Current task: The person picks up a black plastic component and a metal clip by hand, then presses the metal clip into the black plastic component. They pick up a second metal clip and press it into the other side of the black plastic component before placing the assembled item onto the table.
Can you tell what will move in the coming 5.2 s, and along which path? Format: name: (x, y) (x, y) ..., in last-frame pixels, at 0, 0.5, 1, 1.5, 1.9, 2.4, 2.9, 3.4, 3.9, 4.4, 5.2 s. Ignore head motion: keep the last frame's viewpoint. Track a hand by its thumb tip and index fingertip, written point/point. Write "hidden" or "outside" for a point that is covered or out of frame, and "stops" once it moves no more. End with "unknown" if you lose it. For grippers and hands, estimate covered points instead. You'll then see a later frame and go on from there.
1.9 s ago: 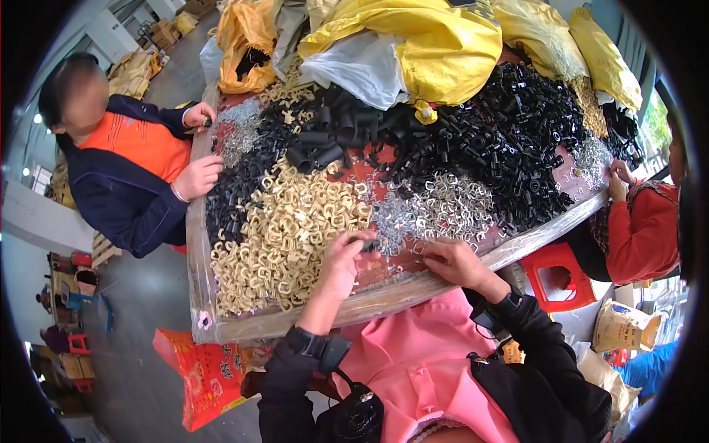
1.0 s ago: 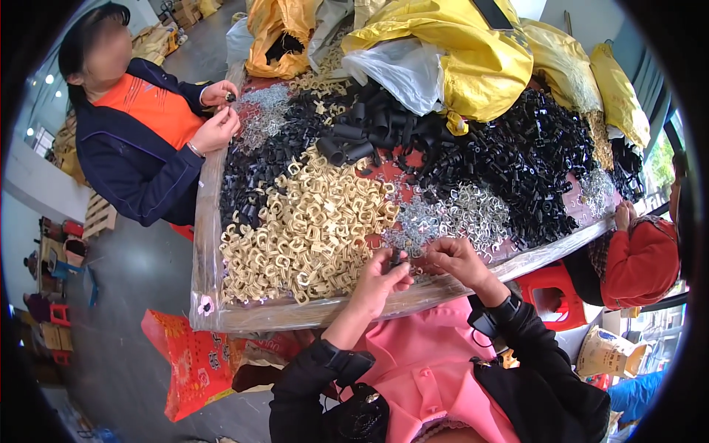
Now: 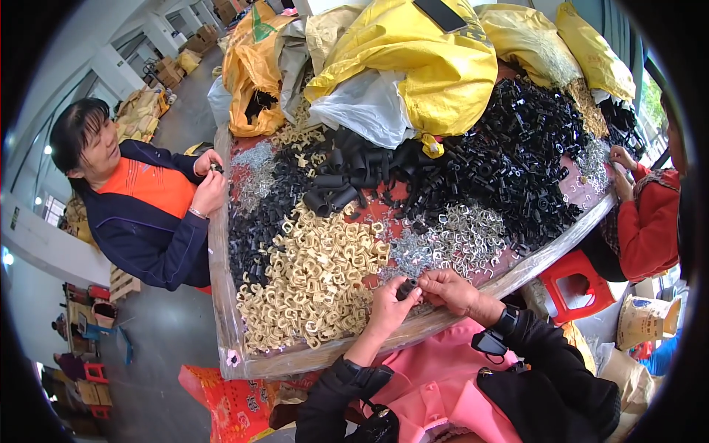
small black plastic component: (405, 289) (404, 288) (406, 289) (411, 290) (403, 285) (408, 293) (412, 294) (420, 295) (429, 306) stops
silver metal clip: (418, 281) (416, 282) (418, 282) (421, 283) (419, 280) (422, 283) (429, 291) (424, 298) hidden hidden hidden
left hand: (418, 288)/(416, 284) (416, 289)/(414, 287) (419, 289)/(417, 287) (419, 290)/(416, 287) (415, 282)/(410, 277) (425, 294)/(423, 291) (427, 293)/(426, 294) (415, 295)/(426, 284) (419, 305)/(429, 295) (427, 310)/(436, 301) (420, 309)/(430, 299)
right hand: (422, 282)/(421, 293) (422, 287)/(425, 286) (425, 284)/(425, 289) (426, 283)/(427, 284) (430, 280)/(430, 278) (432, 288)/(429, 287) (438, 297)/(433, 290) (438, 298)/(440, 294) (438, 315)/(439, 309) stops

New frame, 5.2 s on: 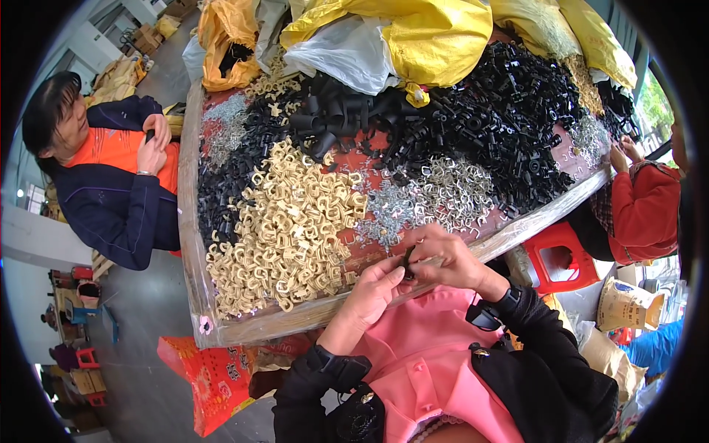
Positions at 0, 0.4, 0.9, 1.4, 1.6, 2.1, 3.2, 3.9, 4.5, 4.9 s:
small black plastic component: (408, 265) (396, 258) (392, 257) (399, 253) (396, 252) (400, 257) (394, 259) (396, 263) (404, 262) (403, 262)
silver metal clip: hidden hidden hidden (409, 250) (407, 250) (409, 256) (403, 255) (406, 262) (386, 260) (374, 259)
left hand: (400, 269)/(411, 258) (388, 267)/(397, 257) (381, 265)/(391, 255) (389, 262)/(397, 250) (387, 263)/(395, 251) (390, 269)/(397, 256) (383, 269)/(395, 255) (385, 271)/(397, 260) (395, 273)/(403, 262) (396, 273)/(403, 262)
right hand: (417, 273)/(418, 266) (424, 245)/(427, 235) (419, 251)/(423, 242) (410, 250)/(412, 254) (412, 250)/(411, 260) (414, 251)/(410, 269) (416, 249)/(411, 258) (415, 263)/(416, 267) (414, 273)/(418, 268) (412, 278)/(420, 270)

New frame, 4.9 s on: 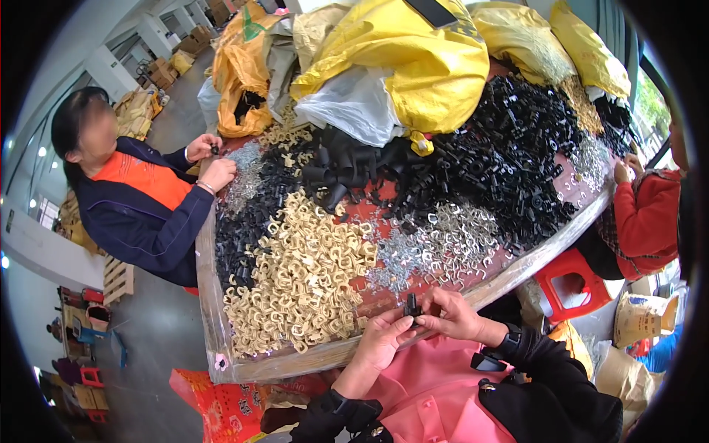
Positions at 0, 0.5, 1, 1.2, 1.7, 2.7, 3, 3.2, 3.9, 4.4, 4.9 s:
small black plastic component: (412, 307) (368, 302) (357, 289) (375, 287) (394, 286) (407, 299) (410, 289) (407, 290) (398, 288) (409, 277) (417, 298)
silver metal clip: (385, 305) (371, 304) (361, 292) (379, 289) hidden hidden hidden hidden hidden hidden hidden
beige U-shaped plastic clip: hidden (366, 227) (372, 258) (388, 284) (408, 287) (411, 309) (413, 299) (409, 299) (402, 297) (410, 287) hidden
left hand: (406, 318)/(413, 307) (363, 312)/(369, 303) (355, 298)/(359, 290) (371, 299)/(373, 288) (390, 298)/(390, 288) unknown
right hand: (421, 322)/(429, 314) (376, 244)/(375, 236) (380, 259)/(381, 260) (398, 278)/(395, 282) (411, 292)/(411, 283) (419, 306)/(420, 309) (417, 295)/(418, 298) (422, 269)/(425, 265) (430, 252)/(434, 253) (425, 281)/(419, 272) (417, 316)/(419, 299)

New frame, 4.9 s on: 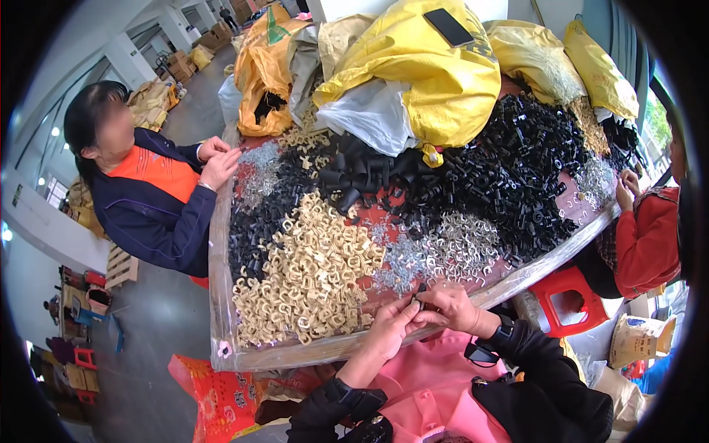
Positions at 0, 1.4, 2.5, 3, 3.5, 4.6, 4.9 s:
black plastic tube sleeve: hidden (453, 295) (440, 313) (442, 303) (451, 308) (423, 233) (423, 233)
small black plastic component: hidden hidden hidden hidden hidden (408, 206) (368, 275)
left hand: (413, 300)/(424, 298) (417, 299)/(421, 290) (422, 308)/(408, 281) (431, 312)/(418, 278) (439, 309)/(428, 285) (410, 208)/(405, 198) (377, 279)/(376, 272)
right hand: (418, 315)/(421, 298) (460, 296)/(447, 284) (450, 336)/(413, 298) (452, 324)/(421, 286) (457, 317)/(436, 293) (472, 316)/(464, 297) (428, 315)/(418, 303)

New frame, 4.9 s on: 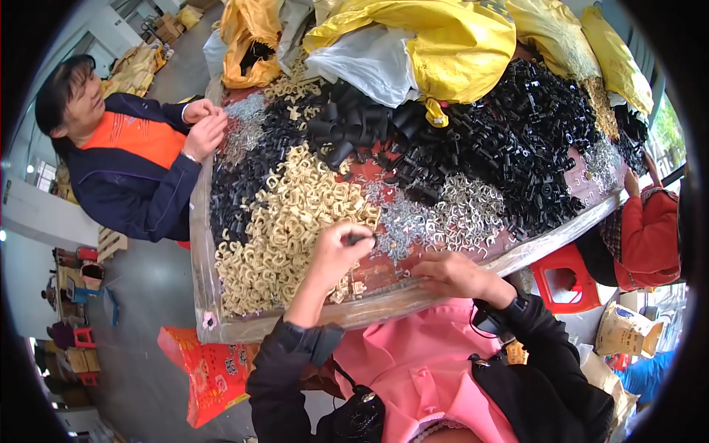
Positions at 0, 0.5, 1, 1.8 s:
small black plastic component: (359, 238) (341, 285) (367, 275) (382, 264)
left hand: (369, 244)/(369, 235) (347, 295)/(348, 277) (385, 280)/(382, 263) (402, 260)/(399, 258)
right hand: (425, 286)/(414, 272) (383, 266)/(384, 261) (393, 269)/(394, 264) (409, 257)/(403, 254)

